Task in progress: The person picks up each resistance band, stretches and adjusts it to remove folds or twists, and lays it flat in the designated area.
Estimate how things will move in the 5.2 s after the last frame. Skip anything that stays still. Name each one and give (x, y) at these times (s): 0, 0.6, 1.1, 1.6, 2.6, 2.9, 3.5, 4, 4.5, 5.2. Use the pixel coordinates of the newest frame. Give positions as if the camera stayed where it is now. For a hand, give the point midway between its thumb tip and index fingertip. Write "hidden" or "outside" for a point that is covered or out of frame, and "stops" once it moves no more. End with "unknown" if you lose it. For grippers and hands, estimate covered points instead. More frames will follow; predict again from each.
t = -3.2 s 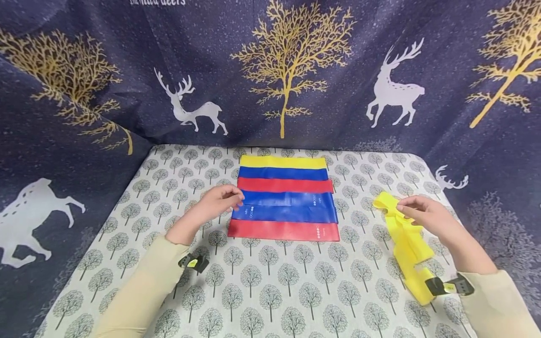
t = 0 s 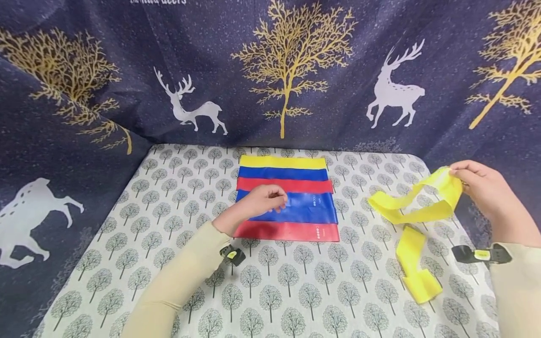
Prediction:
yellow resistance band: hidden hidden (391, 180) (378, 191) (356, 180) (348, 185) (329, 174) (312, 172) (301, 173) (295, 185)
left hand: (287, 203) (303, 188) (347, 164) (368, 167) (354, 148) (350, 143) (336, 131) (304, 119) (269, 125) (232, 167)

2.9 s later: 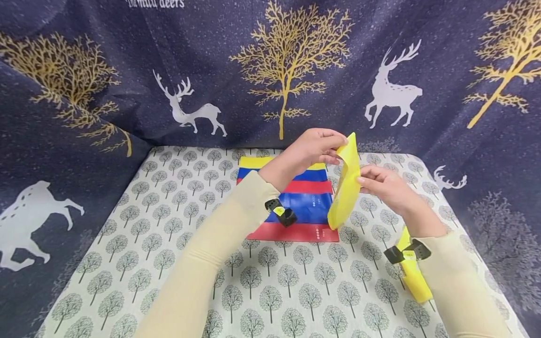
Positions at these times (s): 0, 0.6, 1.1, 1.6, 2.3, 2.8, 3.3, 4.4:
yellow resistance band: (347, 185) (327, 174) (310, 172) (300, 173) (294, 186) (286, 205) (280, 231) (283, 248)
left hand: (348, 143) (333, 131) (301, 120) (268, 126) (231, 168) (225, 198) (221, 227) (224, 248)
right hand: (355, 179) (323, 192) (318, 220) (329, 211) (353, 198) (342, 213) (335, 238) (339, 255)

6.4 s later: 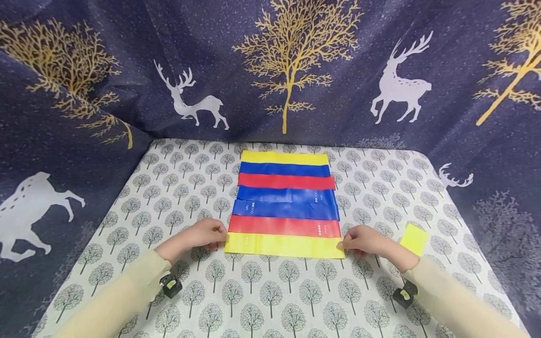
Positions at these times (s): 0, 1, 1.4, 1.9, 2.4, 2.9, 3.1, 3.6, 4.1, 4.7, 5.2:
yellow resistance band: (414, 240) (414, 240) (414, 240) (422, 266) (424, 268) (413, 257) (411, 251) (407, 229) (394, 197) (379, 187) (360, 180)
left hand: (226, 242) (248, 217) (258, 217) (272, 212) (279, 212) (285, 210) (290, 207) (306, 198) (322, 189) (339, 190) (335, 194)
right hand: (343, 251) (380, 229) (394, 238) (403, 253) (406, 255) (400, 236) (401, 228) (401, 206) (395, 183) (381, 163) (367, 151)

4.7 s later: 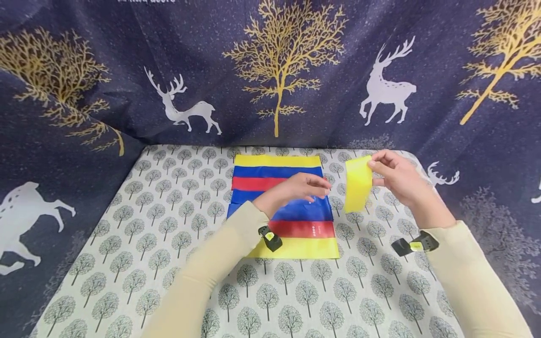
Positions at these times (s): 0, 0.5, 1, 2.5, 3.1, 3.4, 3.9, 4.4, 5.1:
yellow resistance band: (358, 184) (341, 178) (336, 177) (319, 188) (323, 190) (322, 192) (318, 191) (311, 196) (295, 207)
left hand: (330, 190) (327, 195) (325, 202) (281, 175) (273, 177) (268, 176) (258, 177) (253, 182) (235, 197)
right hand: (370, 163) (356, 152) (350, 150) (359, 190) (372, 188) (370, 194) (366, 194) (363, 199) (345, 208)

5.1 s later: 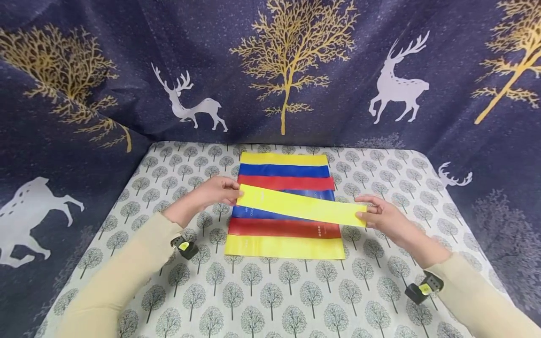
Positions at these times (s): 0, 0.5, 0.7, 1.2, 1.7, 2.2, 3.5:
yellow resistance band: (302, 207) (291, 228) (288, 235) (287, 252) (284, 265) stops
left hand: (241, 196) (230, 221) (228, 230) (224, 256) (222, 266) stops
right hand: (352, 209) (346, 234) (344, 242) (344, 259) (343, 271) stops

